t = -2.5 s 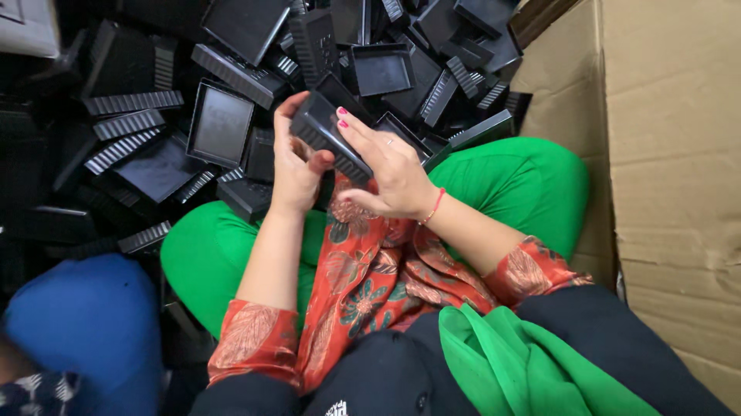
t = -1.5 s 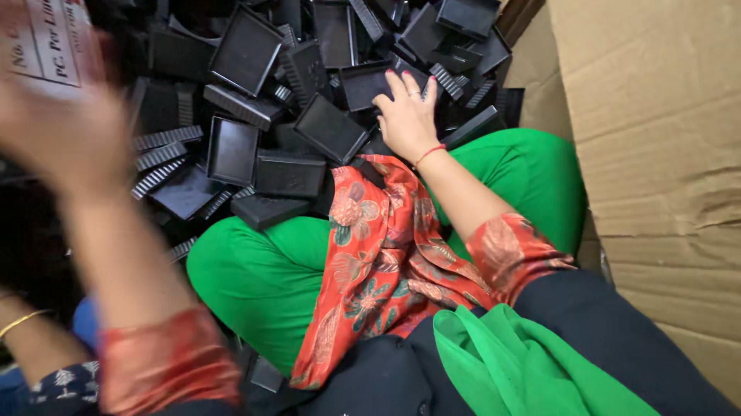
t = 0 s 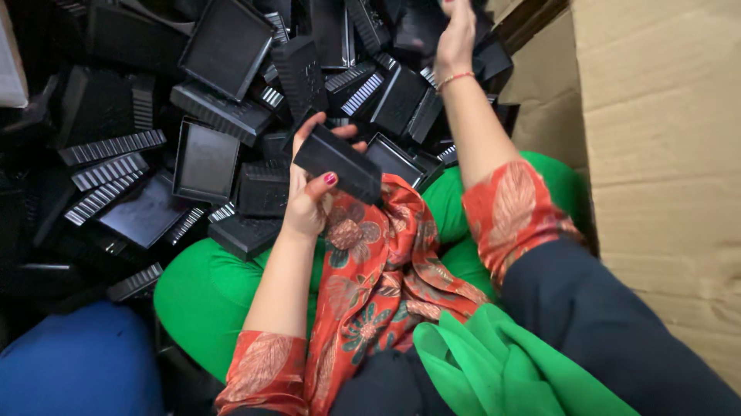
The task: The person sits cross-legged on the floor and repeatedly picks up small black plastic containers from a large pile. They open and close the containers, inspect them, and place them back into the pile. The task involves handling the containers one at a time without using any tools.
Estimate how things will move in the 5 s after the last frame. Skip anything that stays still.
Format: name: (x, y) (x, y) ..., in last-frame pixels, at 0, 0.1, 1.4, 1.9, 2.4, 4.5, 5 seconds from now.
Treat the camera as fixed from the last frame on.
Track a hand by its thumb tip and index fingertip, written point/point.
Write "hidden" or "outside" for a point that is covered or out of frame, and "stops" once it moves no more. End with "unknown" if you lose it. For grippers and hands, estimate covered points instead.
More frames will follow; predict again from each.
black plastic case tray: (337, 163) (342, 161) (320, 182) (317, 209) hidden hidden hidden
black ribbed case lid: hidden (381, 41) (322, 165) (319, 200) hidden hidden hidden
black plastic case tray: (329, 138) (329, 138) (329, 138) (329, 138) (329, 138) (325, 179) (331, 177)
left hand: (333, 176)/(320, 112) (336, 172)/(318, 113) (317, 185)/(301, 128) (304, 209)/(282, 177) outside (265, 181)/(334, 139) (278, 175)/(339, 137)

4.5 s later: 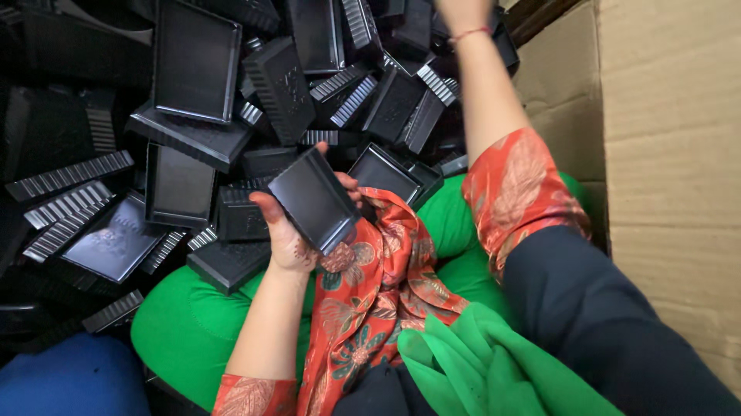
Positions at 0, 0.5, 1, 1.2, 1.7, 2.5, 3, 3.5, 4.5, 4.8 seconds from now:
black plastic case tray: (314, 200) (321, 195) (321, 181) (320, 178) (335, 189) (303, 193) (310, 222) hidden hidden hidden
black ribbed case lid: hidden hidden (448, 80) (439, 105) (381, 118) (325, 183) (310, 204) hidden hidden hidden
left hand: (248, 201)/(324, 145) (262, 193)/(329, 142) (268, 164)/(329, 125) (267, 158)/(330, 127) (323, 187)/(313, 140) (325, 224)/(298, 153) (297, 225)/(275, 177) unknown

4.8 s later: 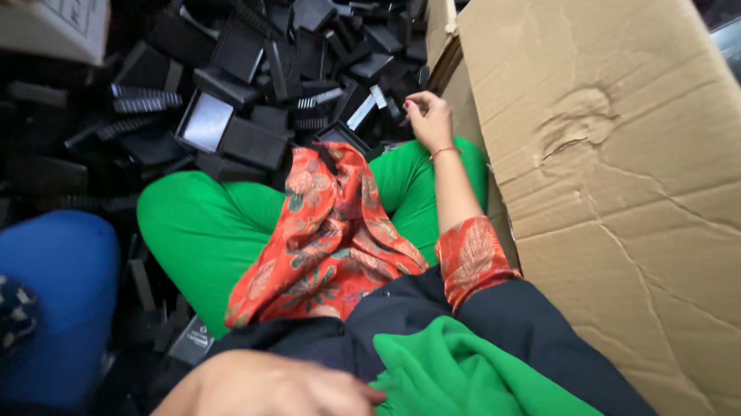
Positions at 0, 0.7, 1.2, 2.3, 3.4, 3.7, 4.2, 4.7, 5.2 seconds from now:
black ribbed case lid: (361, 112) (361, 112) (361, 112) (351, 93) (324, 187) (314, 199) (303, 206) (301, 212) (291, 207)
black plastic case tray: hidden hidden hidden hidden (305, 209) (295, 210) (292, 216) (294, 221) (290, 216)
left hand: outside (459, 406)/(497, 391) outside/(260, 414) (336, 412)/(360, 395) (309, 213)/(290, 182) (311, 220)/(284, 184) (303, 222)/(281, 189) (299, 215)/(287, 193) (257, 212)/(267, 197)
right hand: (404, 96)/(402, 95) (392, 111)/(392, 110) (388, 114)/(389, 112) (350, 102)/(365, 86) (335, 205)/(324, 177) (324, 217)/(311, 188) (317, 224)/(302, 195) (314, 219)/(302, 191) (311, 231)/(306, 200)

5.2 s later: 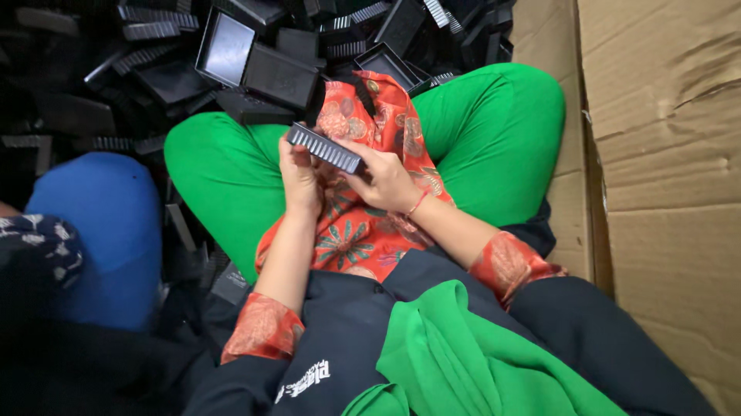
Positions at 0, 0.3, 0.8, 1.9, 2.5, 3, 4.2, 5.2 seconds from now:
black plastic case tray: hidden hidden hidden hidden hidden hidden (339, 128) (344, 112)
left hand: (288, 153)/(300, 134) (296, 141)/(280, 136) outside (395, 168)/(387, 116) (329, 93)/(326, 76) (359, 138)/(370, 110) (400, 227)/(397, 218) (338, 128)/(331, 112)
right hand: (346, 175)/(342, 140) (350, 183)/(342, 159) (375, 122)/(370, 105) (395, 81)/(399, 70) (369, 89)/(372, 70) (410, 115)/(399, 114) (389, 148)/(389, 143) (354, 145)/(344, 126)

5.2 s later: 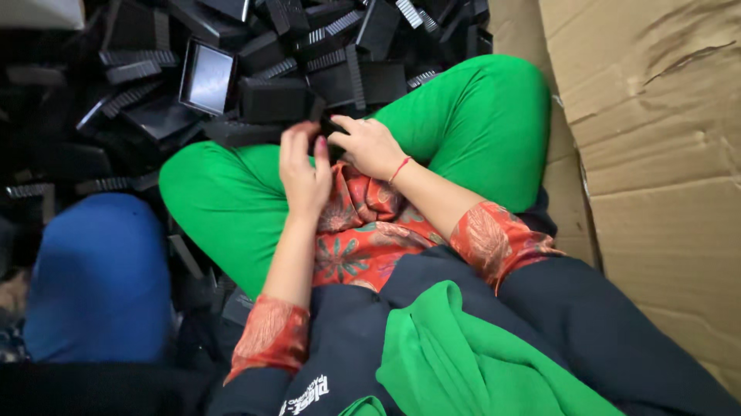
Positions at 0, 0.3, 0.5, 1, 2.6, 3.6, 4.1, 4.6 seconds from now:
black embossed case half: (274, 101) (260, 92) (266, 96) (336, 146) (337, 155) hidden hidden hidden
black ribbed case lid: hidden hidden (372, 59) (355, 139) (341, 146) hidden hidden hidden
black plastic case tray: (328, 125) (332, 97) (296, 138) (296, 138) (296, 138) (296, 138) (306, 129) (309, 146)
black plastic case half: hidden hidden hidden (383, 80) (383, 80) (383, 80) (388, 76) (304, 113)
left hand: (325, 140)/(316, 126) (303, 106)/(294, 104) (275, 117)/(270, 120) (328, 148)/(320, 116) (335, 155)/(326, 132) outside (323, 128)/(332, 118) (270, 123)/(303, 103)
right hand: (346, 154)/(333, 137) (355, 119)/(357, 105) (382, 84)/(387, 66) (361, 115)/(352, 101) (351, 172)/(327, 119) (359, 119)/(356, 89) (358, 100)/(372, 88) (345, 154)/(347, 139)

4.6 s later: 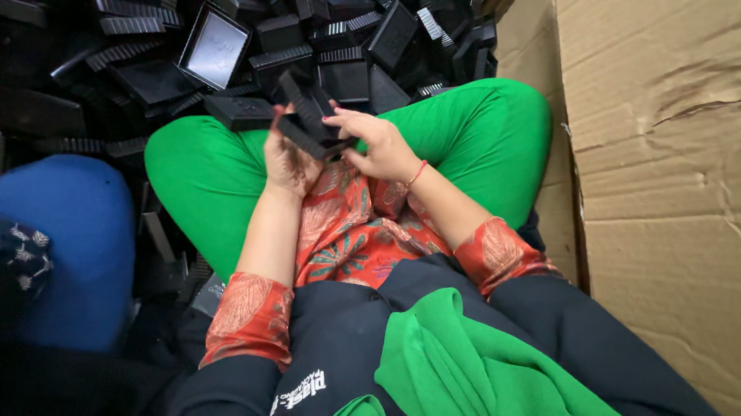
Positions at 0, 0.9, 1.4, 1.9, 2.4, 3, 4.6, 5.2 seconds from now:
black plastic case tray: (308, 139) (273, 70) (333, 98) (352, 95) (346, 93) (336, 102) hidden hidden
black plastic case half: (310, 104) (307, 53) hidden hidden hidden hidden hidden hidden
black ribbed case lid: hidden hidden hidden outside outside (359, 77) hidden hidden
left hand: (269, 109)/(305, 94) (303, 90)/(273, 62) (330, 96)/(335, 65) (355, 99)/(361, 71) (336, 89)/(342, 62) (351, 124)/(324, 53) outside (231, 67)/(212, 33)
right hand: (343, 152)/(348, 137) (326, 127)/(320, 85) outside outside outside (360, 98)/(361, 44) (352, 119)/(354, 92) (337, 108)/(351, 68)

